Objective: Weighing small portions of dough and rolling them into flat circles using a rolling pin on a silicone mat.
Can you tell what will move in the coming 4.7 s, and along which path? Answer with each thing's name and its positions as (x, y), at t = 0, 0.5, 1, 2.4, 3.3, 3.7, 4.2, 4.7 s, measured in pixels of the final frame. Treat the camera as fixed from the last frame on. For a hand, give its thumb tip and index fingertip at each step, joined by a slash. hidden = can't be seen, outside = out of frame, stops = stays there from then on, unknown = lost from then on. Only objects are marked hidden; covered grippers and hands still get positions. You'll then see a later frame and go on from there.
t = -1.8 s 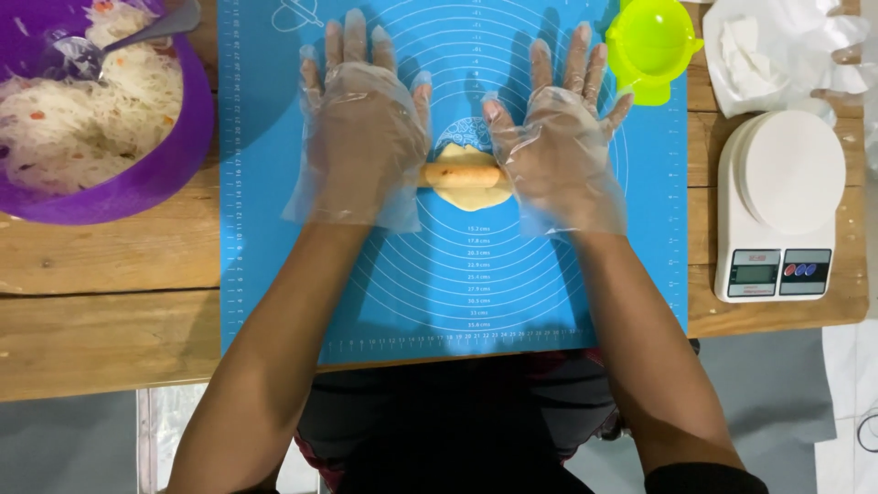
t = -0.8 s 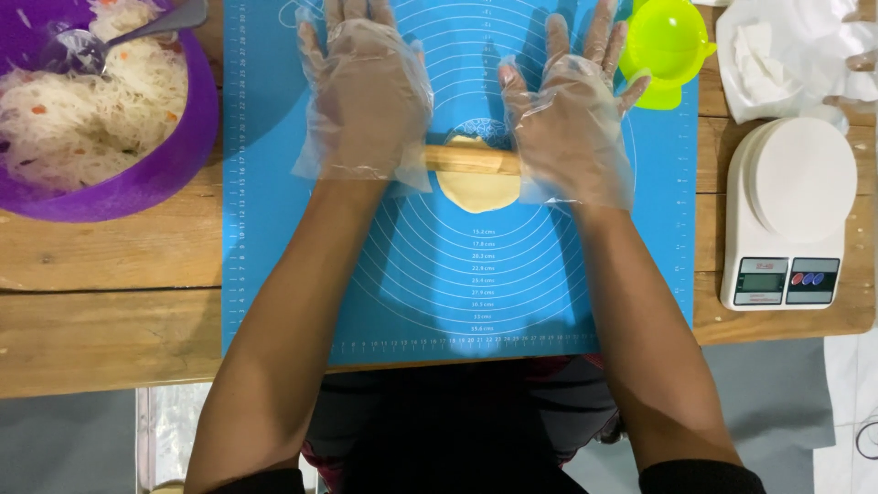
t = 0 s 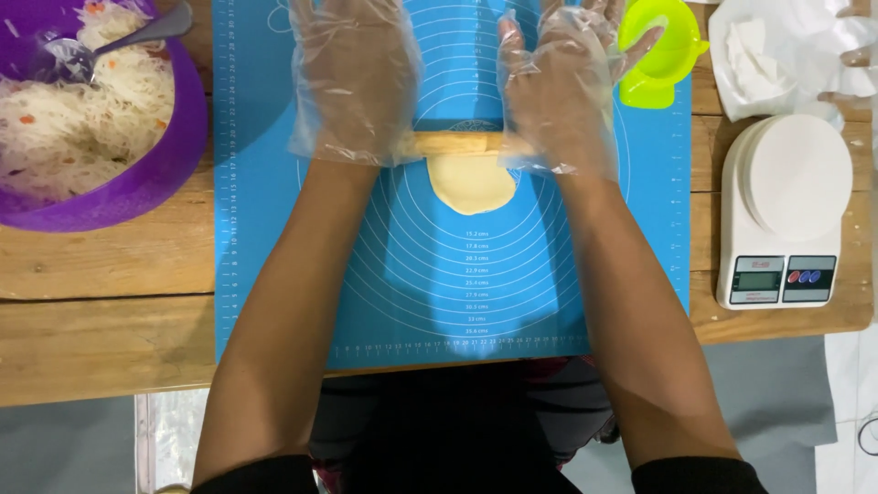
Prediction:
wooden rolling pin: (461, 143) (476, 148) (468, 140) (460, 157) (449, 175) (446, 189) (444, 202) (458, 172)
flattened piece of dough: (471, 176) (472, 177) (468, 176) (466, 176) (457, 187) (454, 196) (452, 206) (462, 187)
left hand: outside/(321, 12) (445, 92)/(412, 13) (438, 74)/(399, 2) (396, 70)/(358, 6) (394, 104)/(363, 46) (391, 121)/(362, 63) (382, 147)/(359, 84) (394, 95)/(370, 35)
right hand: (504, 33)/(552, 20) (518, 48)/(537, 12) (498, 46)/(518, 18) (493, 89)/(531, 49) (485, 142)/(521, 82) (495, 164)/(515, 107) (492, 180)/(508, 121) (504, 130)/(504, 117)

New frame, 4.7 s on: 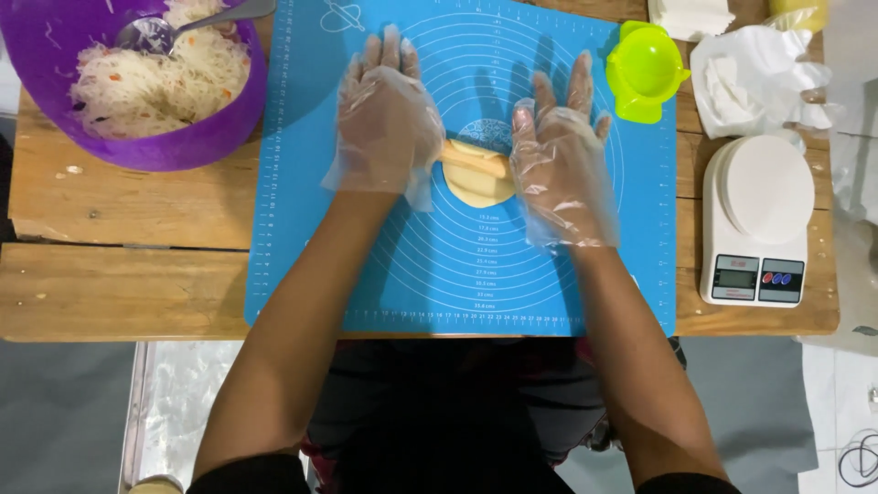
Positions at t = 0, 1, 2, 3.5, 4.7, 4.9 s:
wooden rolling pin: (475, 159) (480, 113) (478, 132) (492, 115) (485, 148) (483, 152)
left hand: (422, 91)/(406, 39) (411, 64)/(431, 41) (420, 42)/outside outside (452, 22)/outside (450, 45)/outside
right hand: (521, 116)/(519, 110) (534, 25)/(536, 27) (524, 58)/(533, 45) (538, 34)/outside (545, 54)/(573, 32) (532, 65)/(554, 46)

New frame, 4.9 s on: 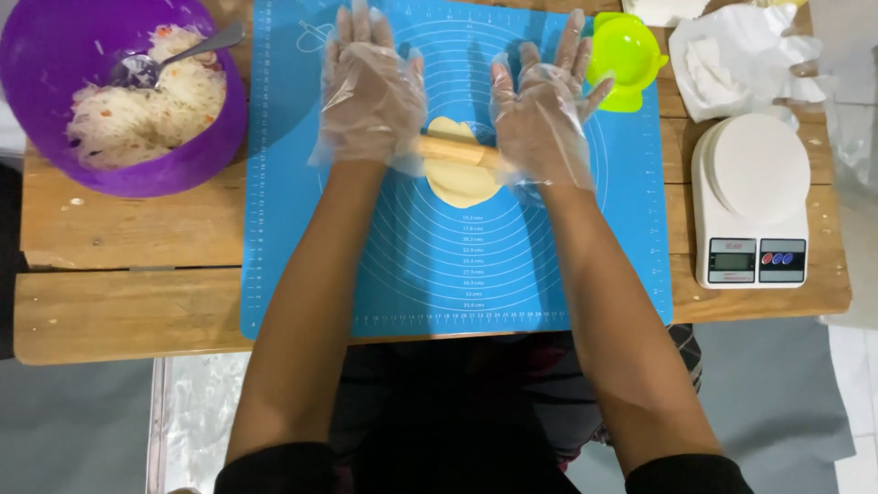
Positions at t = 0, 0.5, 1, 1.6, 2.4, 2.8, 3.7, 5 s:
wooden rolling pin: (460, 152) (454, 166) (447, 177) (441, 189) (434, 200) (451, 207) (614, 164) (631, 175)
flattened piece of dough: (460, 165) (456, 161) (450, 162) (446, 163) (449, 170) (460, 168) (466, 166) (500, 132)
left hand: (417, 52)/(373, 2) (415, 82)/(372, 30) (404, 107)/(365, 55) (395, 128)/(350, 81) (389, 149)/(354, 100) (409, 166)/(371, 170) (444, 106)/(413, 111) (475, 110)/(464, 92)
right hand: (496, 64)/(519, 43) (483, 100)/(514, 67) (473, 126)/(520, 76) (467, 151)/(505, 97) (454, 183)/(488, 124) (476, 228)/(487, 189) (632, 225)/(642, 220) (526, 150)/(523, 154)

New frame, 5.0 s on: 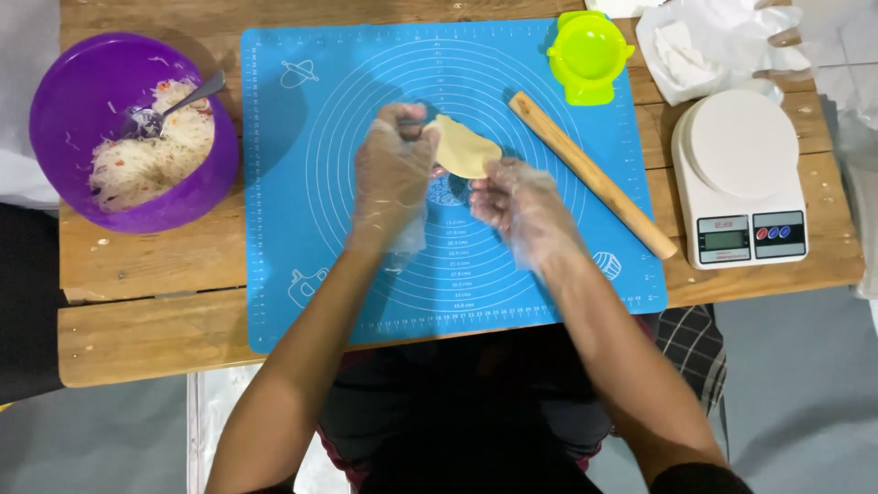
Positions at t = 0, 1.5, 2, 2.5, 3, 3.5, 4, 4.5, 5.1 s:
wooden rolling pin: (593, 174) (434, 158) (446, 167) (445, 163) (444, 152) (442, 140) (442, 132) (445, 123) (447, 117)
flattened piece of dough: (464, 148) (441, 162) (446, 163) (448, 161) (447, 161) (446, 159) stops
left hand: (436, 130)/(426, 116) (320, 101)/(356, 63) (420, 133)/(389, 81) (412, 114)/(372, 74) (408, 94)/(364, 51) (401, 65)/(356, 29) (392, 56)/(356, 44) unknown
right hand: (490, 162)/(489, 165) (482, 175)/(479, 153) (501, 117)/(510, 74) (464, 113)/(494, 62) (464, 93)/(493, 45) (466, 72)/(497, 31) (469, 54)/(482, 19) (476, 38)/(502, 67) (514, 64)/(505, 32)

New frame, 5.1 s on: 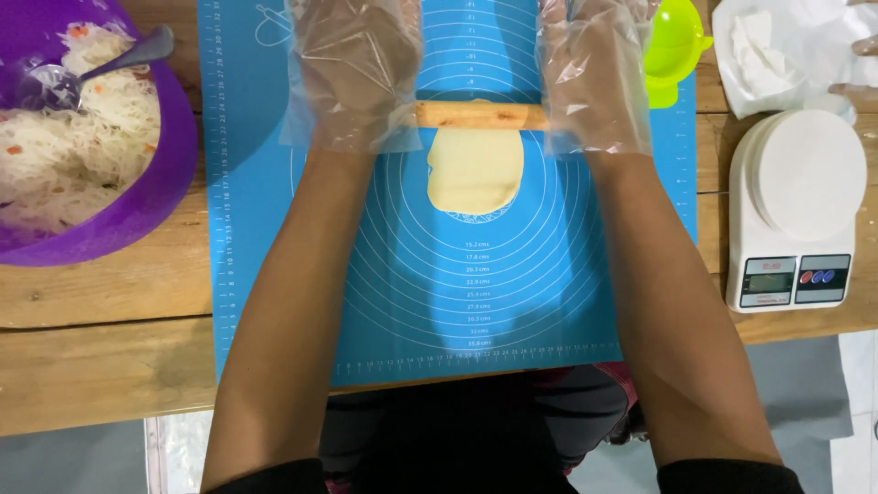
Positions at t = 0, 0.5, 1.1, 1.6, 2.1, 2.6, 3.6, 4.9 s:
wooden rolling pin: (479, 115) (483, 110) (481, 138) (477, 163) (476, 185) (477, 201) (478, 228) (496, 302)
left hand: outside outside (436, 29)/outside (421, 102)/(358, 32) (411, 146)/(373, 103) (426, 170)/(379, 119) (414, 215)/(384, 162) (465, 65)/(463, 48)
right hand: (565, 46)/(560, 2) outside (548, 45)/(534, 53) (531, 109)/(551, 49) (543, 152)/(530, 110) (537, 184)/(553, 123) (537, 219)/(536, 176) (533, 310)/(532, 271)

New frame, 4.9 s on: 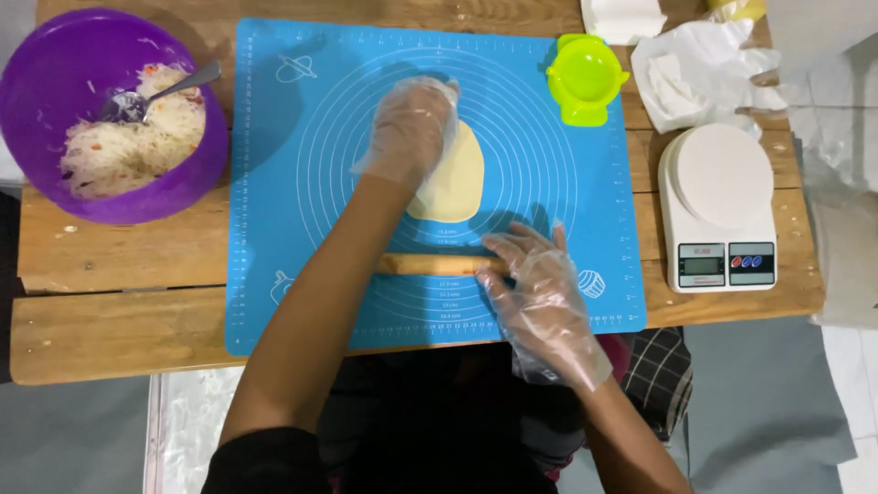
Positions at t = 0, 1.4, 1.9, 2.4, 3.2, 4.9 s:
wooden rolling pin: (450, 265) (417, 240) (417, 240) (417, 240) (417, 240) (431, 170)
flattened piece of dough: (449, 172) (475, 156) (440, 173) stops
left hand: (433, 98)/(433, 87) (452, 122)/(455, 114) (404, 155)/(405, 152) (399, 158)/(400, 148) (405, 183)/(378, 127) (409, 111)/(374, 67)
right hand: (478, 268)/(481, 242) (507, 144)/(514, 145) (451, 146)/(460, 143) (454, 150)/(459, 147) (456, 169)/(474, 152) (445, 122)/(446, 84)

